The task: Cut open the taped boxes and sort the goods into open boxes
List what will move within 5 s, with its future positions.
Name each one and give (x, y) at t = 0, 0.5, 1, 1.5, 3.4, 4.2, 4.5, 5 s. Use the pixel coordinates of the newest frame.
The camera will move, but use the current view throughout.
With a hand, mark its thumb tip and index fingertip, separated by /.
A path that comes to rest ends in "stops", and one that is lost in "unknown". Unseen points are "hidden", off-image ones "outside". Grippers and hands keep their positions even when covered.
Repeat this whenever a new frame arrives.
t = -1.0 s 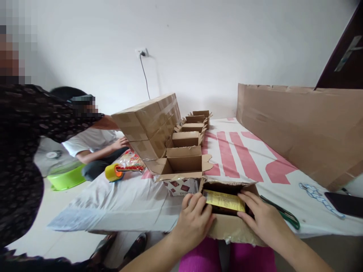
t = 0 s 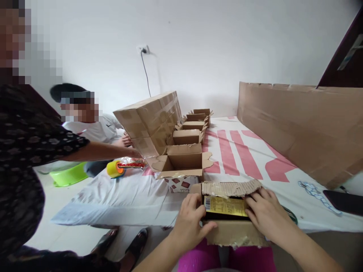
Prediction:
small brown cardboard box with torn flaps: (228, 212) (230, 197) (230, 197) (230, 197) (231, 199) (230, 209) (233, 219) (235, 217)
left hand: (214, 222)/(205, 217) (208, 208)/(214, 190) (210, 207)/(213, 195) (210, 208)/(206, 207) (209, 208)/(209, 201) (214, 229)/(209, 227) (219, 249)/(211, 230) (218, 241)/(222, 193)
right hand: (249, 205)/(242, 202) (269, 205)/(261, 203) (267, 213)/(268, 218) (270, 216)/(270, 221) (335, 208)/(335, 212) (252, 208)/(243, 192) (250, 222)/(241, 186) (248, 225)/(236, 189)

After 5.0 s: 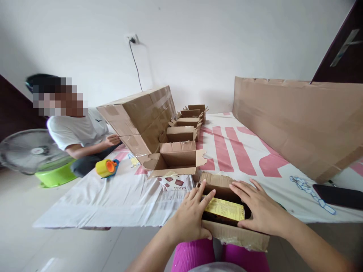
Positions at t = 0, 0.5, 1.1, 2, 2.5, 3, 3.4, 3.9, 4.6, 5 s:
small brown cardboard box with torn flaps: (228, 215) (229, 215) (230, 213) (231, 212) (229, 213) (227, 215) (232, 227) (234, 227) (217, 209) (216, 211)
yellow snack carton: (225, 209) (225, 209) (225, 209) (225, 209) (225, 209) (220, 210) (249, 191) (253, 207) (270, 180) (255, 194)
left hand: (210, 239)/(215, 191) (210, 237)/(215, 192) (207, 235)/(213, 193) (208, 234)/(214, 190) (207, 236)/(214, 190) (211, 244)/(200, 186) (212, 251)/(199, 196) (212, 253)/(201, 200) (196, 231)/(188, 232) (200, 242)/(189, 231)
right hand: (241, 222)/(229, 187) (245, 223)/(242, 201) (266, 200)/(256, 202) (267, 216)/(256, 201) (245, 221)/(239, 197) (245, 215)/(237, 207) (274, 211)/(274, 192) (278, 225)/(279, 202) (286, 197)/(299, 185) (260, 200)/(266, 193)

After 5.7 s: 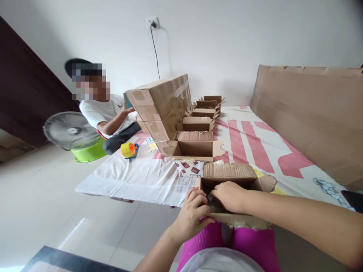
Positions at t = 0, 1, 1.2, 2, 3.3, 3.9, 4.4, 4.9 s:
small brown cardboard box with torn flaps: (233, 200) (228, 196) (227, 195) (229, 193) (233, 200) (230, 210) (224, 214) (218, 213)
small white paper scrap: hidden (250, 180) (340, 174) hidden hidden hidden hidden hidden
left hand: (216, 219)/(210, 215) (213, 213)/(208, 213) (213, 212)/(209, 210) (214, 211)/(210, 210) (216, 220)/(213, 218) (207, 199)/(205, 180) (199, 192)/(205, 193) (192, 189)/(196, 189)
right hand: (217, 200)/(215, 203) (250, 176)/(251, 179) (332, 172)/(340, 181) unknown

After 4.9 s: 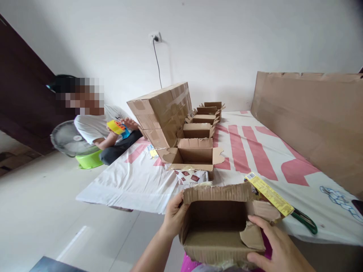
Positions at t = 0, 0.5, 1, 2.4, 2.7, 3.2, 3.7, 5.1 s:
small brown cardboard box with torn flaps: (218, 225) (226, 234) (234, 265) outside (187, 225) (190, 206) (189, 197) (186, 191)
left hand: (191, 199)/(195, 199) (194, 212)/(201, 210) (207, 242)/(207, 236) (177, 215)/(182, 210) (171, 185)/(169, 187) (164, 171)/(172, 175) (180, 166)/(179, 153) (170, 191)/(171, 187)
right hand: (256, 249)/(247, 218) (257, 246)/(257, 239) (282, 267)/(289, 255) (237, 248)/(233, 233) (242, 224)/(235, 208) (217, 222)/(220, 204) (215, 215)/(217, 194) unknown

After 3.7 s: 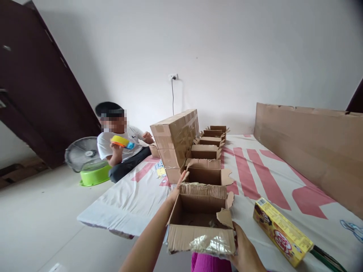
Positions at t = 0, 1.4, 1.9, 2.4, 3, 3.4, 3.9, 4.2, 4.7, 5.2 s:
small brown cardboard box with torn flaps: (201, 219) (196, 215) (199, 203) (199, 202) (196, 186) (201, 178) stops
yellow snack carton: (281, 233) (281, 233) (281, 233) (281, 233) (281, 233) (281, 233) (277, 226) (284, 235) (255, 231) (233, 153)
left hand: (189, 187)/(188, 173) (177, 215)/(177, 210) (186, 223)/(186, 214) (214, 231)/(216, 228) (196, 206)/(187, 198) (207, 195)/(192, 187) (201, 196)/(194, 190) (207, 199)/(201, 194) (238, 235)/(239, 217) (225, 158)/(224, 150)

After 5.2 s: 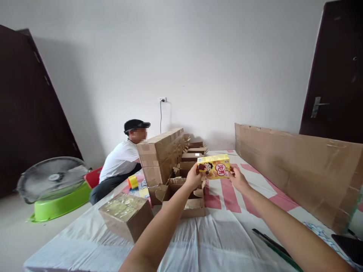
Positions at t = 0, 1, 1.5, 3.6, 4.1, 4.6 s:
small brown cardboard box with torn flaps: (186, 199) (186, 199) (186, 199) hidden (187, 178) (187, 178)
yellow snack carton: (214, 167) (193, 232) (182, 222) hidden (183, 193) (183, 193)
small tape-sealed cardboard box: (126, 216) (126, 216) (126, 216) (126, 216) (126, 216) (150, 220)
left hand: (205, 172)/(204, 165) (181, 238)/(179, 222) (172, 227)/(168, 218) unknown
right hand: (225, 170)/(226, 168) (220, 245)/(219, 240) (221, 246)/(220, 248) (220, 248)/(219, 252) stops

